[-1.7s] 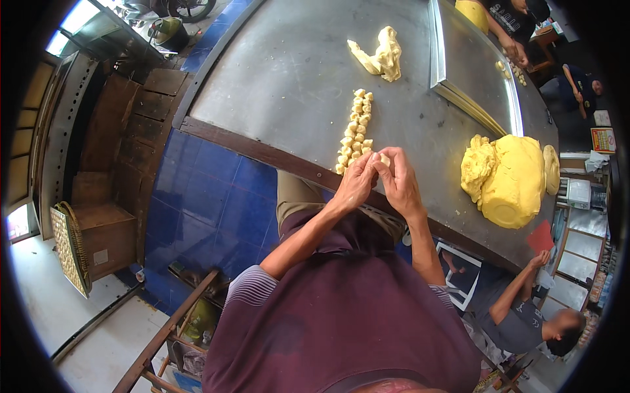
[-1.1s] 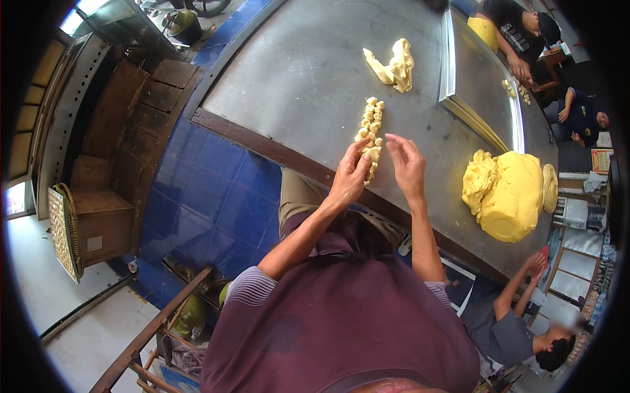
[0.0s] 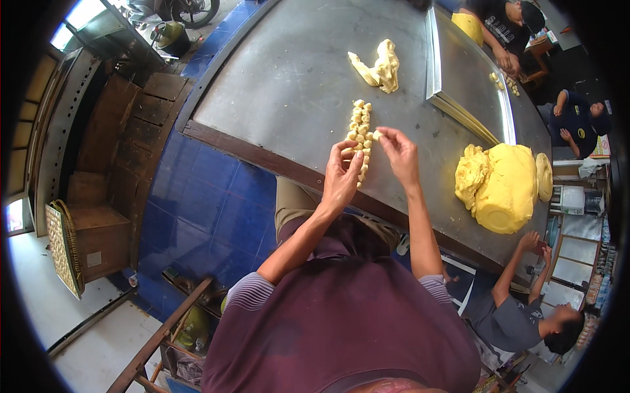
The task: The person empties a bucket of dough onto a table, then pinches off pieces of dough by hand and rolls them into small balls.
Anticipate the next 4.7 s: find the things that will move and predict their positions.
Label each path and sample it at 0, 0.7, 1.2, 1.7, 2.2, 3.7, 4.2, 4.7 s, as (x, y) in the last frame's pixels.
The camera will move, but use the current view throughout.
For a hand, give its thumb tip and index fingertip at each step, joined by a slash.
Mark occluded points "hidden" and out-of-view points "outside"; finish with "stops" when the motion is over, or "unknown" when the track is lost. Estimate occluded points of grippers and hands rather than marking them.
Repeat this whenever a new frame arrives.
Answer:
pale dough lump: (381, 69) (384, 62) (382, 71) (379, 64) (385, 55) (394, 70) stops
pale dough strip: hidden hidden hidden hidden (387, 86) (395, 169) (414, 180) (415, 172)
left hand: (363, 151)/(362, 148) (144, 386)/outside (144, 373)/outside (371, 88)/(371, 97) (382, 65)/(385, 66) (394, 186)/(412, 171) (427, 158)/(429, 133) (410, 176)/(406, 171)
right hand: (379, 139)/(379, 131) (367, 79)/(368, 56) (391, 94)/(394, 87) (364, 96)/(385, 86) (391, 103)/(396, 97) (410, 189)/(418, 172) (405, 204)/(426, 193) (421, 163)/(432, 150)

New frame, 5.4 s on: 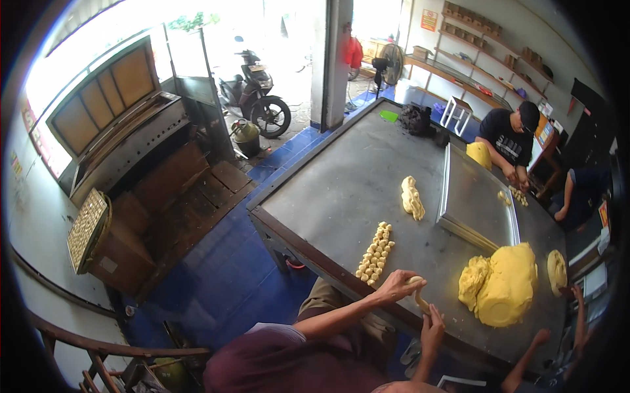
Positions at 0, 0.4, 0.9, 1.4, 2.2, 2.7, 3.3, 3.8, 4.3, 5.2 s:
pale dough strip: (418, 293) (419, 291) (421, 301) (414, 293) (408, 292) (407, 291) (408, 292) (409, 284) (401, 285) (396, 279)
left hand: (422, 285)/(419, 283) (419, 289)/(417, 288) (416, 299)/(414, 298) (412, 292)/(411, 293) (402, 285)/(401, 293) (402, 284)/(400, 292) (402, 285)/(401, 295) (410, 279)/(409, 289) (402, 274)/(408, 290) (399, 279)/(401, 282)
right hand: (426, 316)/(431, 305) (428, 304)/(427, 296) (437, 306)/(440, 300) (424, 299)/(426, 296) (410, 305)/(419, 292) (410, 304)/(417, 295) (413, 303)/(418, 295) (414, 285)/(413, 275) (401, 286)/(404, 280) (405, 258)/(405, 254)

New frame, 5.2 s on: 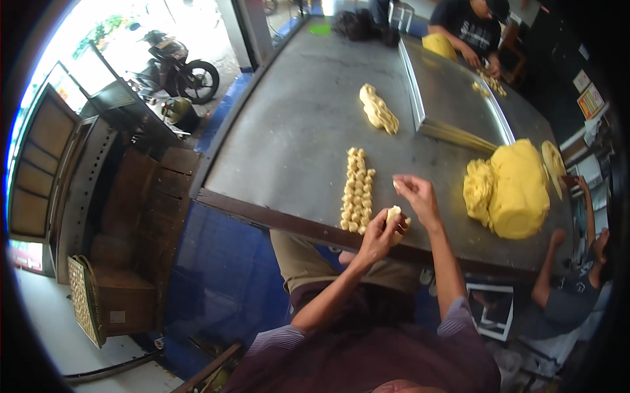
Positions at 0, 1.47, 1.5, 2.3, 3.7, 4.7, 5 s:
pale dough strip: (396, 215) (402, 214) (404, 215) (405, 204) (363, 245) (379, 236) (396, 243)
left hand: (399, 215)/(403, 217) (407, 212)/(404, 221) (408, 213)/(404, 221) (405, 199)/(407, 209) (358, 244)/(369, 247) (377, 242)/(381, 223) (389, 240)/(390, 251)
right hand: (398, 185)/(396, 179) (376, 154)/(380, 156) (373, 153)/(377, 155) (382, 148)/(390, 152) (389, 231)/(389, 224) (392, 231)/(390, 219) (390, 245)/(394, 243)

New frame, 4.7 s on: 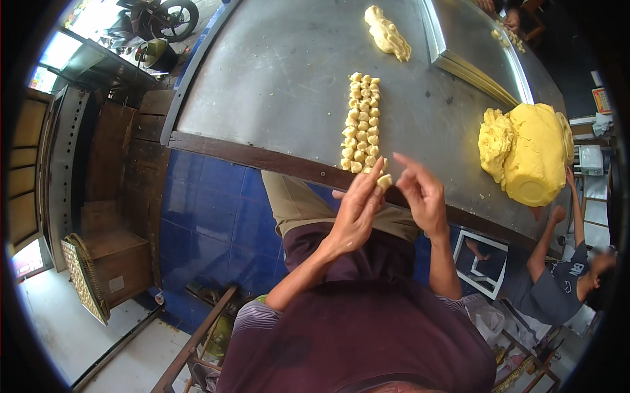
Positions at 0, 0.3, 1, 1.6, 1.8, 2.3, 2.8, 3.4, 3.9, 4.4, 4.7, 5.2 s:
pale dough strip: (384, 182) (406, 193) (388, 184) (394, 207) (379, 180) (394, 184) (380, 168) (392, 175) (388, 148) (402, 186) (396, 180) (400, 162)
left hand: (383, 190)/(387, 166) (397, 188)/(396, 200) (382, 186)/(384, 158) (395, 194)/(391, 211) (379, 183)/(391, 178) (394, 175)/(395, 192) (380, 165)/(387, 160) (400, 171)/(395, 185) (382, 149)/(392, 139) (407, 181)/(403, 193) (399, 178)/(403, 193) (393, 155)/(399, 167)
right hand: (400, 177)/(397, 161) (399, 195)/(403, 192) (400, 174)/(396, 160) (392, 138)/(401, 139) (384, 143)/(387, 134) (399, 169)/(404, 173) (402, 134)/(402, 122) (394, 127)/(404, 133) (401, 148)/(395, 138) (408, 124)/(411, 130) (376, 118)/(383, 115) (398, 159)/(401, 154)

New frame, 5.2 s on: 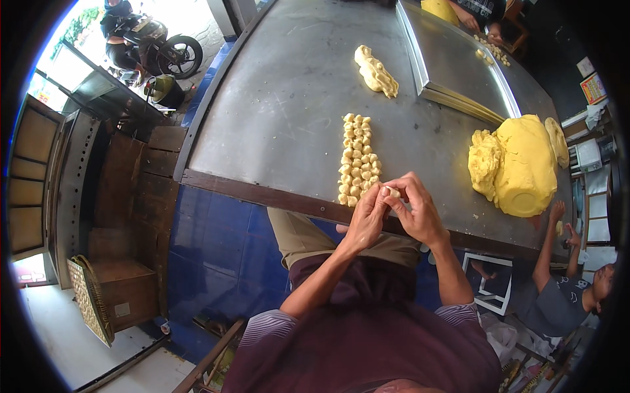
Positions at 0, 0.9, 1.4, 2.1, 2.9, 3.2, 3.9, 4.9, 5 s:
pale dough strip: (392, 193) (395, 185) (375, 183) (397, 199) (386, 177) (380, 180) (391, 180) hidden hidden
left hand: (385, 187)/(392, 197) (388, 180)/(397, 192) (380, 183)/(391, 193) (393, 185)/(396, 204) (386, 175)/(389, 188) (374, 173)/(389, 176) (385, 170)/(391, 186) (313, 164)/(318, 162) (324, 166)/(328, 164)
right hand: (389, 189)/(392, 185) (390, 187)/(394, 180) (378, 139)/(384, 136) (384, 131)/(393, 136) (384, 152)/(396, 153) (381, 122)/(386, 122) (382, 123)/(391, 125) (384, 102)/(387, 94) (386, 92)/(395, 75)

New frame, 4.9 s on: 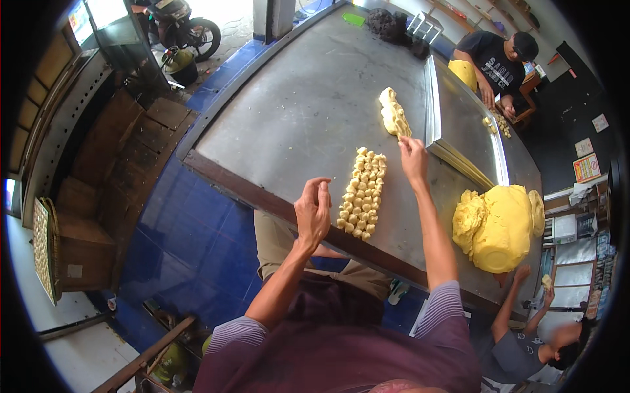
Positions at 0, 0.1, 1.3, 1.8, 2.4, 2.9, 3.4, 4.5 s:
pale dough lump: (394, 115) (396, 115) (396, 103) (402, 109) stops
pale dough strip: hidden hidden (430, 182) (427, 204) (403, 232) (398, 225) (407, 197) (397, 209)
left hand: (324, 183)/(328, 182) (334, 187)/(337, 187) (416, 109)/(415, 108) (429, 181)/(423, 189) (409, 251)/(421, 228) (404, 239)/(419, 219) (424, 218)/(438, 186) (409, 219)/(409, 204)
right hand: (396, 145)/(401, 138) (400, 136)/(412, 123) (433, 171)/(427, 178) (432, 211)/(436, 198) (411, 240)/(421, 223) (412, 233)/(422, 215) (419, 195)/(431, 178) (411, 216)/(421, 196)

